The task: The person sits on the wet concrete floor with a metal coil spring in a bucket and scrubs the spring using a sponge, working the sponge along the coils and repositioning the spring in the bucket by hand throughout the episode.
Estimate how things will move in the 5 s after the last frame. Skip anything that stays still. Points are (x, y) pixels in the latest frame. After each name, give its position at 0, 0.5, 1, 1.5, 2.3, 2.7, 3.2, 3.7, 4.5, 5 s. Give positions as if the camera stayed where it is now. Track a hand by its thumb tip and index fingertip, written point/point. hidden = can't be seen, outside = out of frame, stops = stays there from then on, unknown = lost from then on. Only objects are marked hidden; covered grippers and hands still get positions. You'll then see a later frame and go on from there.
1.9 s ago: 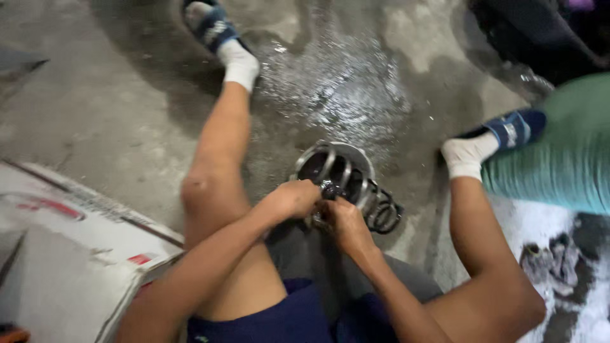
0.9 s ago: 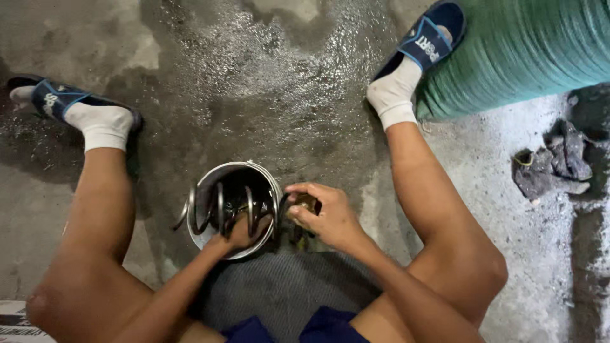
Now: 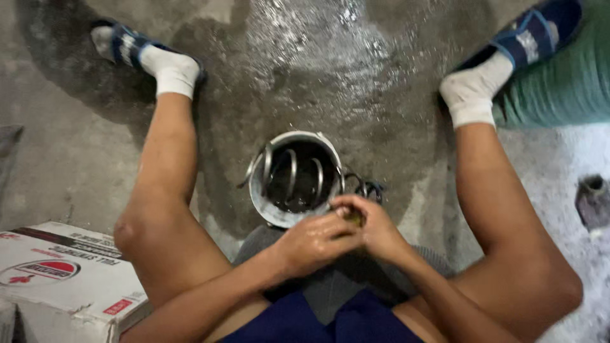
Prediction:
metal coil spring: (313, 181) (312, 183) (320, 178) (317, 174) (318, 171) (318, 167) (313, 166) (316, 164) (317, 177) (309, 181)
yellow and dark scouring sponge: (352, 216) (400, 181) (390, 163) (312, 174) (313, 189) (315, 196) (311, 196) (320, 149) (393, 154) (376, 167)
left hand: (352, 248)/(366, 239) (285, 215)/(284, 213) (293, 214)/(288, 214) (315, 207)/(302, 173) (315, 206)/(310, 173) (314, 207)/(305, 173) (311, 212)/(301, 172) (322, 200)/(298, 163) (300, 167)/(302, 183) (293, 172)/(292, 189)
right hand: (337, 231)/(331, 205) (391, 174)/(388, 166) (391, 164)/(398, 148) (312, 180)/(306, 167) (310, 176)/(321, 171) (309, 182)/(315, 179) (306, 184)/(309, 178) (322, 137)/(330, 139) (401, 144)/(409, 147) (379, 157)/(380, 155)

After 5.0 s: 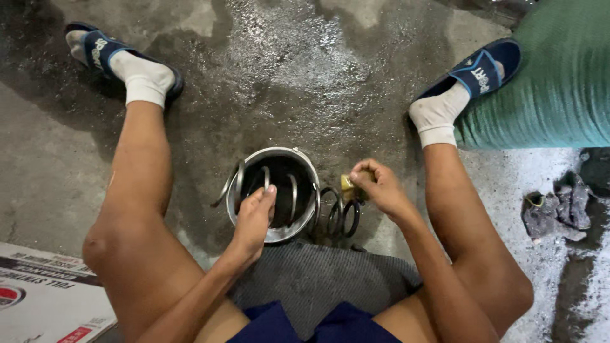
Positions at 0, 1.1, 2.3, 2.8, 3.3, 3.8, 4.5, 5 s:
metal coil spring: (288, 198) (291, 191) (288, 186) (289, 183) (286, 182) (282, 188) (283, 186) (285, 180)
yellow and dark scouring sponge: (351, 186) (352, 191) (336, 192) (332, 180) (314, 202) (312, 202) (327, 193) (317, 187)
left hand: (272, 189)/(271, 206) (272, 202)/(280, 193) (275, 182)/(285, 182) (278, 183)/(283, 192) (272, 185)/(279, 193) (267, 185)/(276, 196) (271, 179)/(278, 192) (282, 159)/(291, 172)
right hand: (353, 176)/(354, 175) (352, 183)/(352, 174) (328, 200)/(329, 188) (324, 175)/(334, 160) (312, 226)/(320, 194) (306, 233)/(319, 193) (323, 201)/(328, 183) (313, 217)/(325, 178)

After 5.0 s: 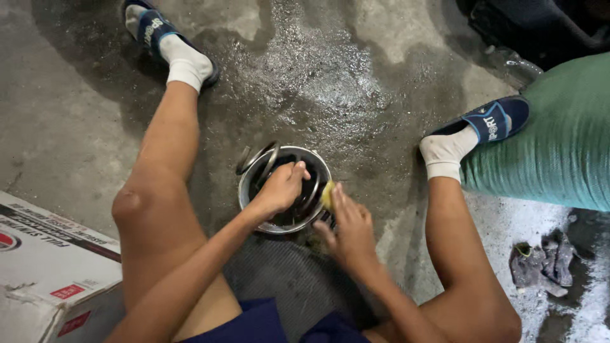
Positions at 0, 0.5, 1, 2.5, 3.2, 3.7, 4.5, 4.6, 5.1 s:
metal coil spring: (297, 186) (299, 186) (300, 192) (285, 196) (306, 197) (309, 195) (302, 196) (297, 186) (297, 186)
yellow and dark scouring sponge: (329, 196) (337, 201) (345, 224) hidden (297, 217) (292, 219) (283, 222) (294, 217) (314, 211)
left hand: (300, 164)/(304, 179) (302, 166)/(303, 180) (303, 210)/(296, 190) (273, 218)/(272, 215) (265, 220)/(262, 222) (283, 224)/(282, 220) (276, 227)/(277, 223) (284, 221)/(287, 216) (305, 202)/(310, 195)
right hand: (319, 225)/(338, 189) (314, 225)/(320, 201) (353, 215)/(344, 205) (366, 198)/(356, 192) (279, 260)/(295, 219) (283, 262)/(294, 217) (294, 250)/(298, 209) (299, 246)/(309, 204) (334, 219)/(336, 213)

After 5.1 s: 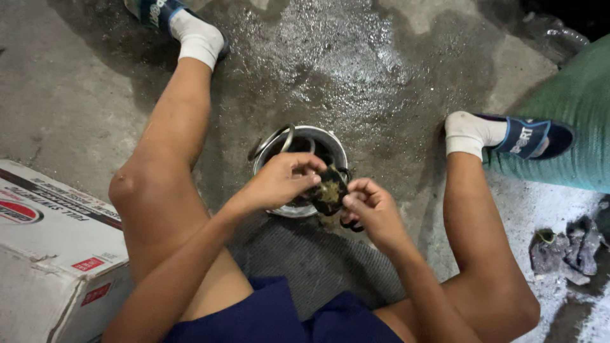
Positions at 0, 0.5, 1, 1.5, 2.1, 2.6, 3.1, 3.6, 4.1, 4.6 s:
metal coil spring: (307, 157) (307, 157) (307, 157) (315, 177) (314, 175) (317, 174) (311, 176) stops
yellow and dark scouring sponge: (328, 191) (333, 208) (350, 198) (381, 172) (359, 170) (350, 174) (349, 177) (351, 185) (350, 187) (339, 174)
left hand: (318, 180)/(324, 173) (328, 193)/(337, 195) (332, 201)/(339, 193) (284, 207)/(284, 212) (284, 200)/(284, 203) (320, 185)/(318, 177) (328, 171)/(326, 145) (316, 163)/(325, 153) (316, 162)/(326, 151) (307, 169)/(325, 158)
right hand: (348, 199)/(350, 193) (350, 200)/(341, 201) (370, 193)/(360, 190) (386, 174)/(392, 175) (371, 166)/(371, 160) (351, 178)/(352, 165) (353, 192)/(353, 182) (354, 189)/(354, 185) (348, 188)/(353, 186) (343, 172)/(343, 174)

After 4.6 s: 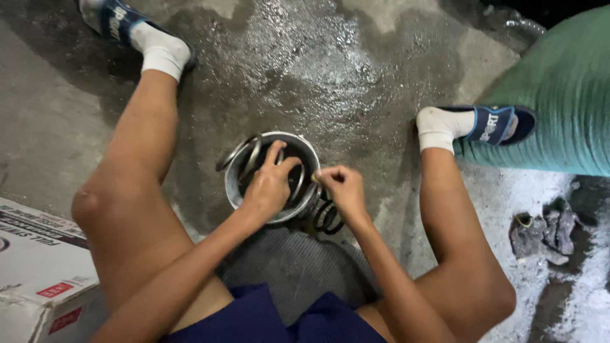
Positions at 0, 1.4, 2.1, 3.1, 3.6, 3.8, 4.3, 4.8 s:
metal coil spring: (284, 179) (283, 178) (286, 178) (277, 179) (274, 181) (273, 179) (268, 178) (270, 183)
yellow and dark scouring sponge: (315, 177) (317, 176) (317, 187) (306, 183) (310, 173) (307, 175) (327, 160) (333, 160)
left hand: (281, 175)/(298, 162) (278, 162)/(274, 180) (288, 157)/(286, 175) (277, 161)/(274, 179) (274, 159)/(271, 177) (264, 168)/(268, 181) (269, 152)/(272, 172) (252, 189)/(258, 188)
right hand: (319, 175)/(320, 177) (319, 180)/(317, 172) (317, 203)/(317, 194) (303, 199)/(301, 194) (311, 180)/(306, 180) (303, 190)/(303, 179) (324, 168)/(325, 166) (334, 162)/(332, 162)

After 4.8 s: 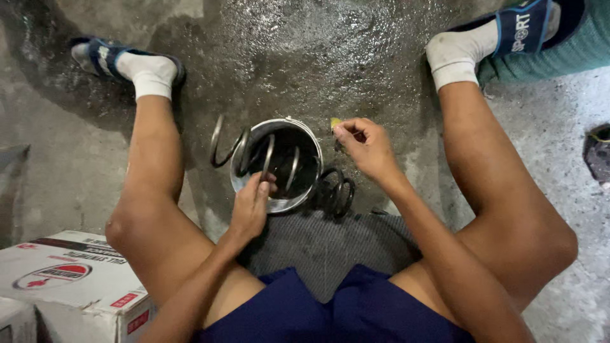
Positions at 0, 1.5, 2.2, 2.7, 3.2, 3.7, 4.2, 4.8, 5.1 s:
metal coil spring: (282, 169) (277, 165) (273, 165) (268, 160) (267, 156) (268, 158) (265, 166) (259, 173) (257, 172)
yellow and dark scouring sponge: (337, 129) (338, 128) (339, 126) (339, 128) (336, 128) (316, 145) (335, 147) (335, 152) (337, 152)
left hand: (263, 180)/(272, 177) (257, 169)/(271, 179) (258, 172)/(271, 170) (290, 141)/(281, 153) (269, 160)/(269, 170) (273, 160)/(278, 174) (258, 169)/(263, 184) (253, 178)/(263, 189) (251, 169)/(265, 187)
right hand: (338, 130)/(337, 130) (334, 135)/(336, 131) (338, 132)/(340, 129) (338, 134)/(338, 132) (334, 134)/(337, 131) (322, 152)/(321, 146) (343, 137)/(342, 138) (346, 139)/(344, 142) (347, 138)/(345, 143)

